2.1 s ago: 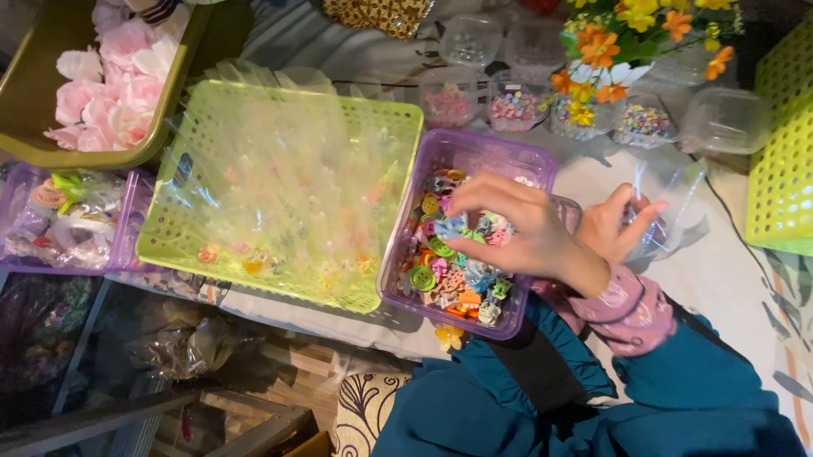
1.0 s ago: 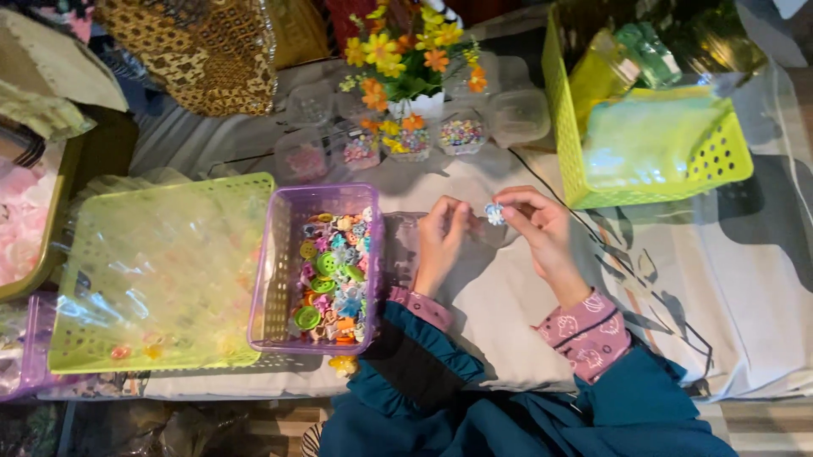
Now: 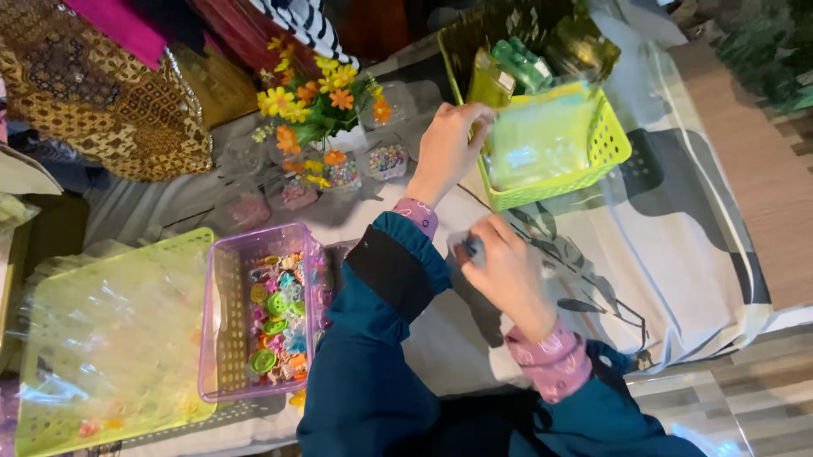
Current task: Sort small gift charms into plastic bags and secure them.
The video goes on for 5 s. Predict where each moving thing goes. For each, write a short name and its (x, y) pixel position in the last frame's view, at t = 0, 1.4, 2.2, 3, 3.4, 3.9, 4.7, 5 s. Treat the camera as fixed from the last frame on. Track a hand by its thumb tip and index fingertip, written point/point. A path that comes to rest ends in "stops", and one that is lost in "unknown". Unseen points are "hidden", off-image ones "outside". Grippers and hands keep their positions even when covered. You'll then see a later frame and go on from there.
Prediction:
blue and white flower charm: (471, 248) (520, 283) (446, 204) (450, 204) (452, 203) (455, 207) (444, 214) (440, 216)
small clear plastic bag: hidden (412, 196) (447, 232) (441, 248) stops
left hand: (487, 126)/(492, 117) (374, 190)/(394, 199) (438, 223)/(432, 219) (449, 236)/(430, 233) (448, 236)/(426, 205) (450, 236)/(429, 219) stops
right hand: (460, 247)/(475, 237) (506, 291)/(519, 279) (454, 209)/(452, 199) (453, 208)/(462, 193) (457, 207)/(466, 193) (465, 205)/(464, 194) (450, 212)/(455, 198) (446, 215)/(450, 202)

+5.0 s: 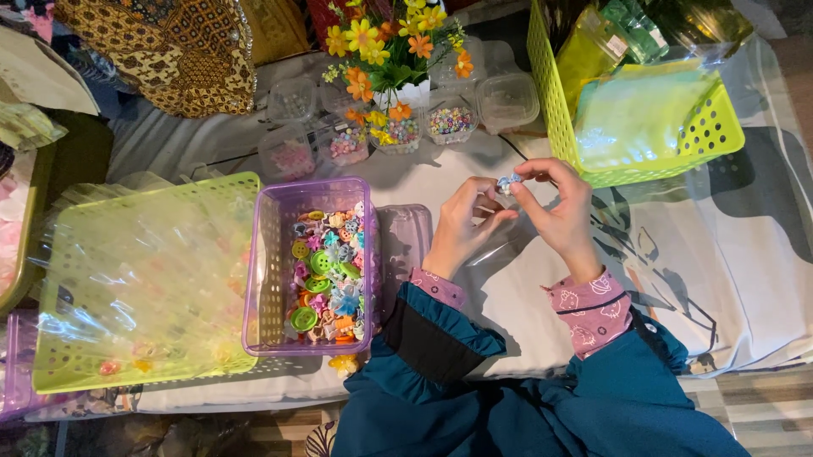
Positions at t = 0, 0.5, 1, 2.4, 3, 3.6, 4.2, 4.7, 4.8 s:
blue and white flower charm: (507, 185) (502, 191) (505, 190) (510, 220) (511, 222) (535, 225) (524, 228) (479, 211) (482, 210)
small clear plastic bag: (498, 218) (501, 215) (510, 208) (512, 217) (509, 220) (508, 220) (517, 214) (474, 196) (477, 197)
left hand: (514, 212)/(493, 189) (511, 209)/(485, 190) (507, 204)/(479, 187) (526, 224)/(518, 205) (527, 228)/(519, 206) (525, 224)/(515, 203) (512, 207)/(511, 189) (474, 181)/(470, 171) (472, 180)/(471, 169)
right hand: (514, 185)/(521, 170) (511, 192)/(517, 182) (509, 197)/(512, 178) (518, 205)/(518, 205) (515, 216)/(527, 213) (504, 227)/(510, 216) (521, 199)/(534, 184) (497, 203)/(503, 178) (500, 201)/(507, 182)

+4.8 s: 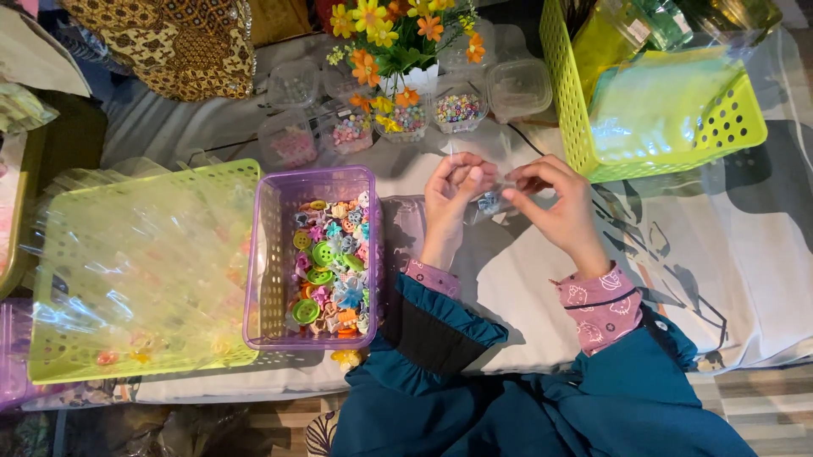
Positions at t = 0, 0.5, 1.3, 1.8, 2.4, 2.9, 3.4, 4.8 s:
blue and white flower charm: (488, 202) (527, 189) (209, 330) (114, 370) (144, 355) (165, 349) (164, 348) (188, 342)
small clear plastic bag: (483, 188) (512, 176) (176, 333) (100, 349) (123, 336) (144, 328) (145, 326) (167, 319)
left hand: (478, 171)/(477, 160) (486, 169)/(492, 159) (155, 345)/(153, 344) (79, 346)/(72, 342) (125, 349)/(98, 347) (155, 343)/(125, 341) (153, 351)/(101, 343) (179, 346)/(144, 365)
right hand: (506, 192)/(514, 173) (536, 175)/(547, 168) (570, 142)/(558, 152) (575, 147)/(565, 155) (577, 150)/(569, 155) (577, 150)/(568, 157) (580, 152)/(570, 157) (589, 150)/(576, 160)

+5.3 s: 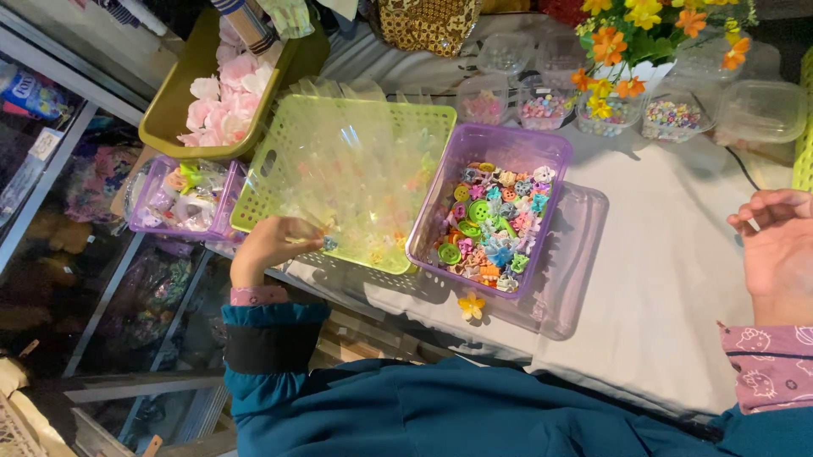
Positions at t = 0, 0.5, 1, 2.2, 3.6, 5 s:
blue and white flower charm: (329, 242) (333, 246) (335, 245) (321, 262) stops
small clear plastic bag: (324, 217) (330, 220) (330, 219) (319, 239) stops
left hand: (319, 246)/(315, 235) (322, 246)/(306, 234) (324, 244)/(315, 238) (304, 248)/(263, 213) outside outside
right hand: (801, 214)/(774, 221) outside/(776, 219) outside/(775, 216) outside/(771, 219) outside outside

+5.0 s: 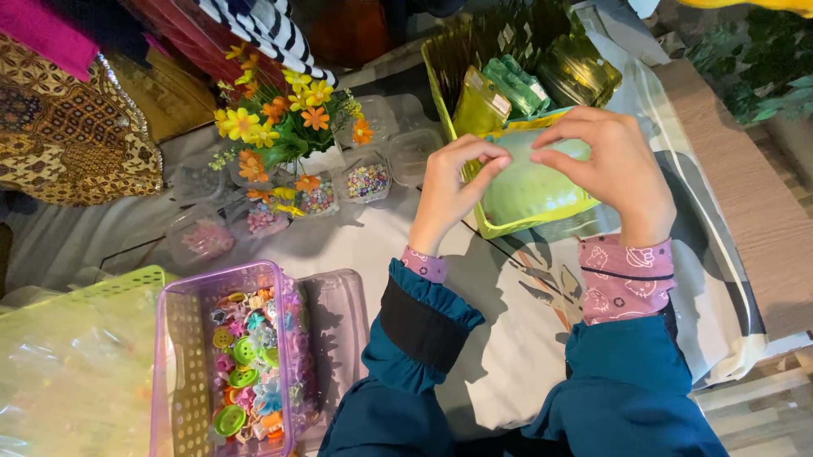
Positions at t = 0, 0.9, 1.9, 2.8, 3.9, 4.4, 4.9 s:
small clear plastic bag: (523, 165) (560, 106) (390, 274) (422, 240) (410, 250) (416, 259) (418, 267)
grey-blue flower charm: hidden hidden hidden hidden (423, 218) (425, 222) (418, 237)
left hand: (504, 162)/(503, 156) (493, 157)/(492, 128) (410, 259)/(399, 267) (423, 237)/(417, 240) (425, 263)/(405, 269) (428, 274)/(405, 277) (434, 285)/(411, 284)
right hand: (539, 156)/(541, 142) (626, 106)/(634, 98) (382, 256)/(369, 234) (310, 342)/(276, 341) (425, 224)/(430, 207) (426, 221)/(425, 208) (417, 233)/(419, 221)

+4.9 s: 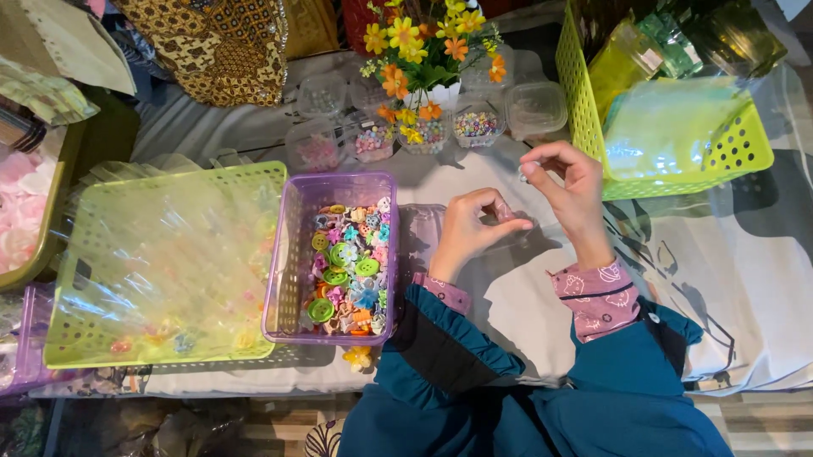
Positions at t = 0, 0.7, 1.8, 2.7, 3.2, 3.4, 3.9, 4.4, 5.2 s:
grey-blue flower charm: (526, 171) (525, 174) (531, 170) (520, 179) (507, 187) (505, 190) (506, 194) (516, 210) (531, 232)
left hand: (528, 223)/(502, 219) (526, 221)/(494, 219) (524, 216)/(493, 215) (508, 201)/(503, 182) (501, 197)/(495, 180) (500, 197)/(492, 178) (501, 198)/(492, 175) (509, 202)/(501, 179) (514, 209)/(509, 178)
right hand: (527, 167)/(531, 156) (528, 168)/(527, 162) (535, 165)/(533, 159) (514, 184)/(523, 167) (523, 179)/(517, 183) (528, 177)/(516, 185) (525, 178)/(517, 178) (522, 184)/(516, 192) (521, 186)/(525, 183)

